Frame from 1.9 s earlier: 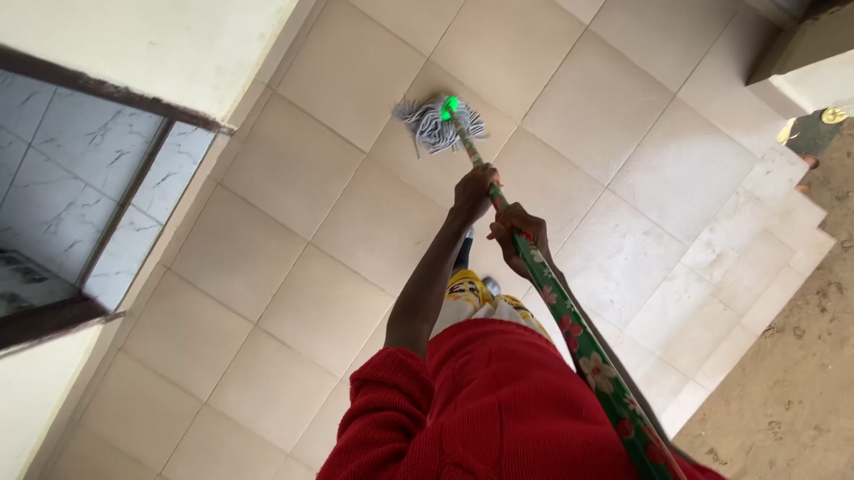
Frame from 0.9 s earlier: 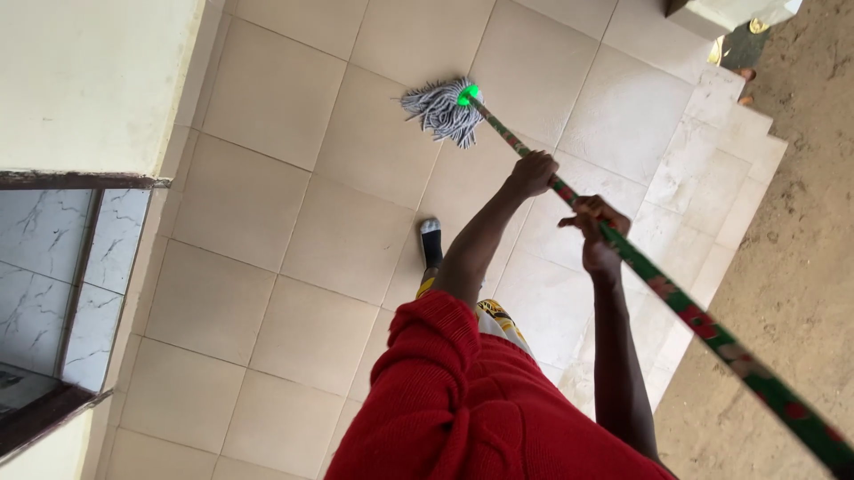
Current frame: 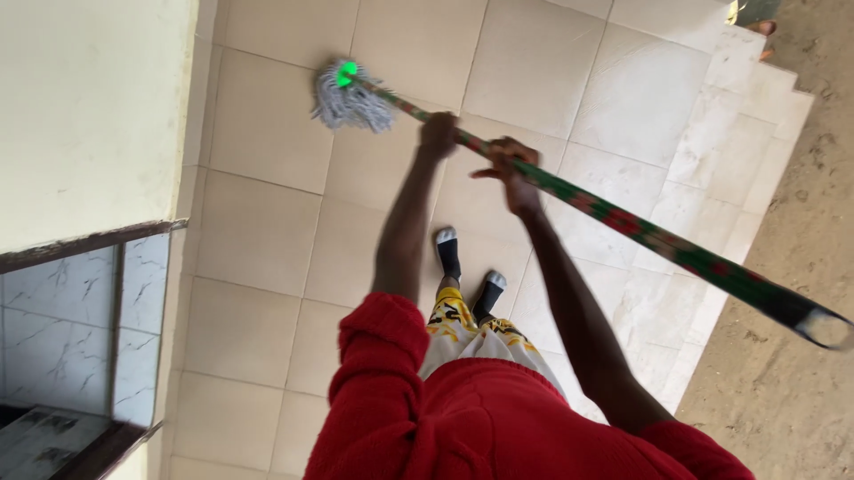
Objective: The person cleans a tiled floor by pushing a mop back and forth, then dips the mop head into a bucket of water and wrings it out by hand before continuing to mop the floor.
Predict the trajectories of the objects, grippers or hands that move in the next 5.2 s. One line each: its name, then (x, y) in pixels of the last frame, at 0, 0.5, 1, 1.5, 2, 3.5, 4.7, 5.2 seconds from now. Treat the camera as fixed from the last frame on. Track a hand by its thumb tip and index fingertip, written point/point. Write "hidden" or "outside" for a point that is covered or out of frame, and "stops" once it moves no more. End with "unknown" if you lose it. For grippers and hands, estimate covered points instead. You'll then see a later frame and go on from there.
string mop with green floral handle: (472, 143) (454, 157) (478, 172) (388, 358) outside outside outside outside
left hand: (459, 129)/(456, 127) (457, 140)/(445, 148) (472, 156)/(468, 169) (410, 325)/(390, 325) outside outside outside outside
right hand: (502, 151)/(498, 164) (463, 169)/(461, 179) (503, 170)/(499, 181) (402, 433)/(390, 423) outside outside outside outside

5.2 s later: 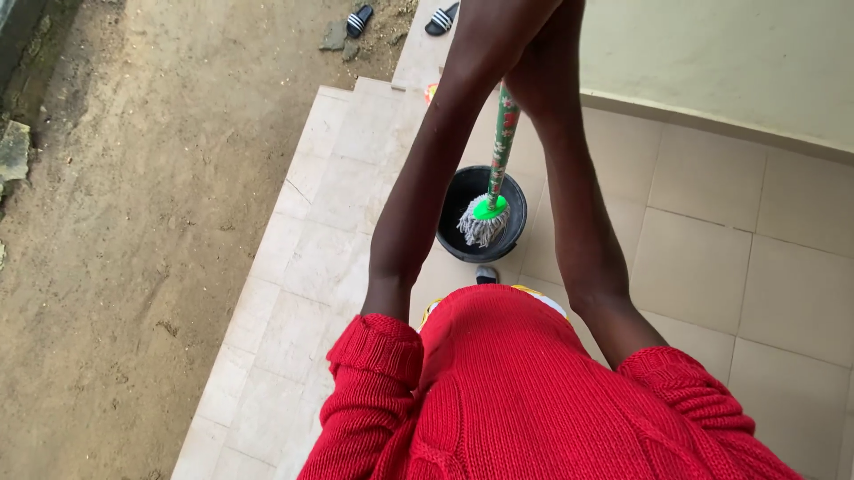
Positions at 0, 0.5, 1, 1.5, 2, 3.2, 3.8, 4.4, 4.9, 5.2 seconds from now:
string mop with green floral handle: (508, 107) (488, 132) (507, 145) (493, 147) (477, 161) (481, 134) (497, 132) (491, 109) stops
left hand: outside/(537, 3) (512, 122)/(500, 133) (527, 139)/(517, 142) (515, 146)/(507, 148) (499, 162)/(494, 161) (495, 156)/(485, 164) (517, 134)/(492, 110) (506, 151)/(495, 155) (523, 114)/(507, 130) (530, 121)/(517, 121)
right hand: (486, 29)/(504, 29) (476, 160)/(484, 137) (493, 164)/(493, 151) (487, 177)/(487, 163) (476, 182)/(474, 168) (493, 130)/(480, 105) (476, 172)/(481, 175) (484, 130)/(494, 106) (474, 168)/(478, 157) (478, 147)/(483, 141)

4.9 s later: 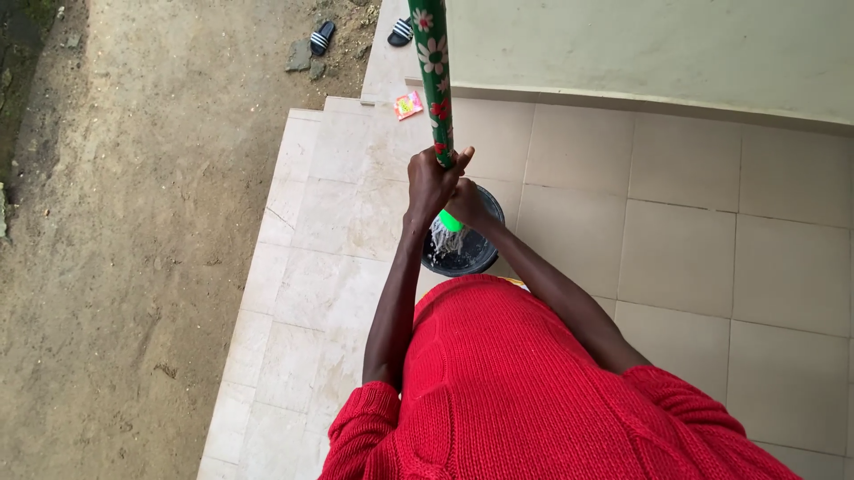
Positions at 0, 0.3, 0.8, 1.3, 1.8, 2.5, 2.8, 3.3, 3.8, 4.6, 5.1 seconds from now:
string mop with green floral handle: (443, 140) (437, 142) (432, 116) (453, 116) (432, 96) (421, 97) (427, 70) (429, 72) (409, 103) (433, 102) (432, 81)
left hand: (470, 151)/(457, 168) (476, 162)/(464, 161) (478, 120)/(457, 151) (488, 137)/(480, 153) (478, 93)/(462, 128) (473, 107)/(449, 124) (467, 62)/(458, 87) (467, 61)/(460, 92) (466, 93)/(449, 126) (477, 94)/(464, 128) (462, 60)/(467, 92)
right hand: (435, 199)/(439, 186) (435, 180)/(440, 173) (444, 192)/(468, 144) (442, 175)/(457, 134) (446, 181)/(474, 136) (449, 168)/(444, 144) (444, 163)/(451, 113) (493, 155)/(463, 164) (487, 151)/(462, 144) (457, 157)/(452, 141) (483, 182)/(448, 205)

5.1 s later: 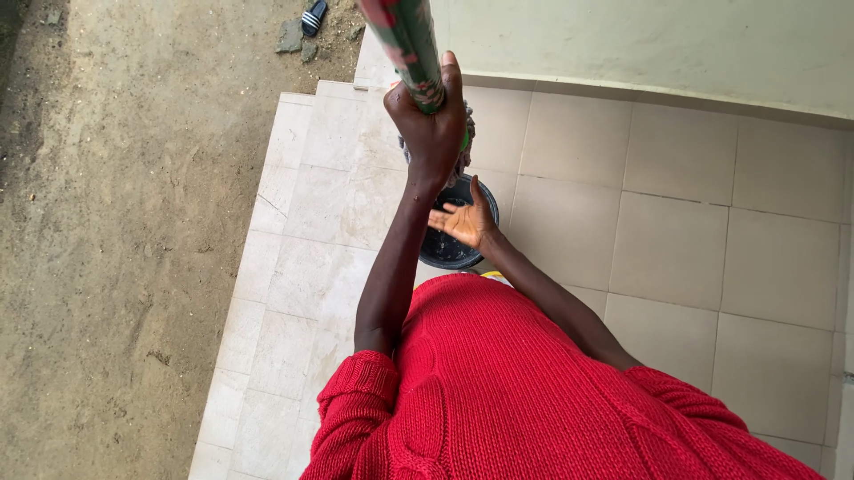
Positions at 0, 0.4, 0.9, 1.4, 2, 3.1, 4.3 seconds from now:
string mop with green floral handle: (422, 80) (383, 79) (389, 105) (400, 105) (435, 97) (390, 96) (433, 110)
left hand: (452, 59)/(457, 92) (420, 53)/(423, 91) (440, 100)/(430, 136) (463, 138)/(438, 158) (479, 132)/(454, 150) (456, 89)/(442, 126) (487, 142)/(462, 151)
right hand: (476, 176)/(441, 199) (455, 157)/(424, 155) (444, 148)/(428, 149) (439, 145)/(429, 149) (443, 153)/(439, 159) (475, 136)/(453, 132) (434, 136)/(445, 132)

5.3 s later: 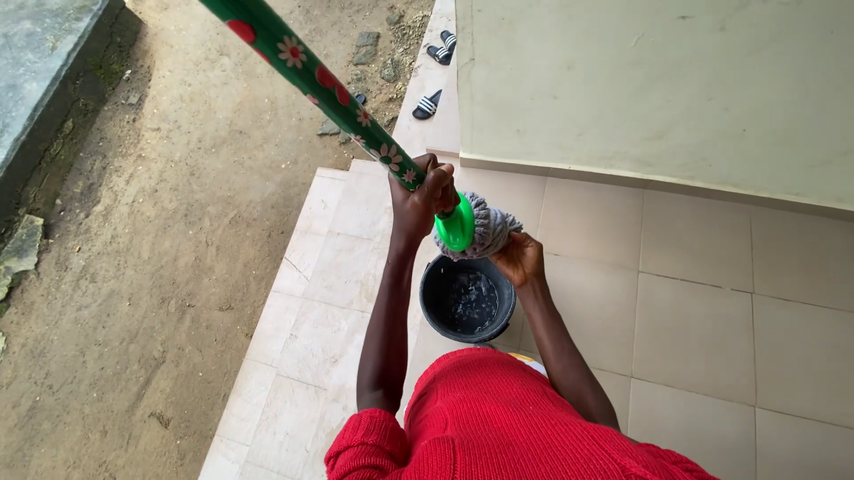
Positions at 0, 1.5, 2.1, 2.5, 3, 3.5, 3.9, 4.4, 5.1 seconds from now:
string mop with green floral handle: (380, 147) (496, 219) (450, 196) (501, 231) (492, 223) (525, 247) (599, 323) outside outside
left hand: (447, 168)/(431, 193) (506, 275)/(494, 280) (493, 254)/(484, 254) (507, 281)/(500, 283) (518, 269)/(507, 269) (539, 284)/(537, 268) (595, 359)/(603, 321) outside outside
right hand: (516, 226)/(498, 219) (455, 240)/(459, 231) (455, 228)/(459, 226) (449, 240)/(453, 239) (454, 221)/(471, 211) (555, 236)/(509, 237) (557, 339)/(570, 364) outside outside

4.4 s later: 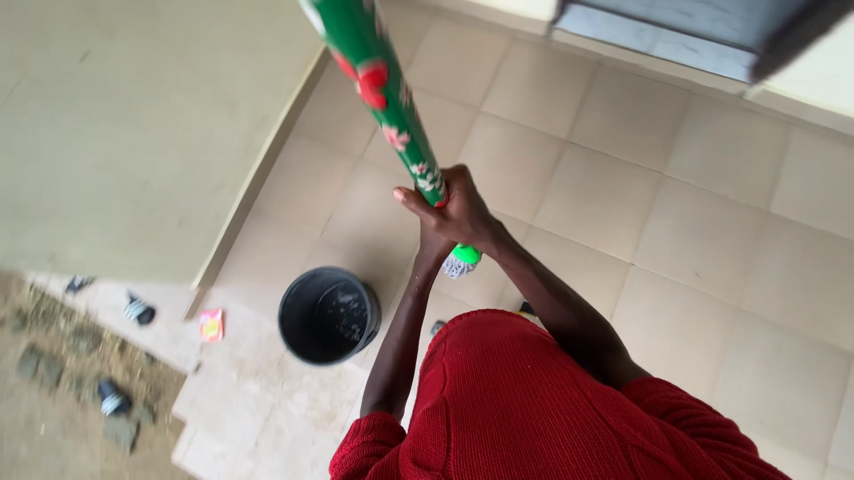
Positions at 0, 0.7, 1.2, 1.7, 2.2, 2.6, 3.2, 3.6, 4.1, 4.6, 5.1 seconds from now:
string mop with green floral handle: (427, 180) (781, 120) outside outside outside outside outside outside outside outside outside
left hand: (438, 189)/(448, 183) (758, 131)/(763, 145) outside outside outside outside outside outside outside outside outside
right hand: (405, 197)/(436, 211) (777, 95)/(782, 124) outside outside outside outside outside outside outside outside outside

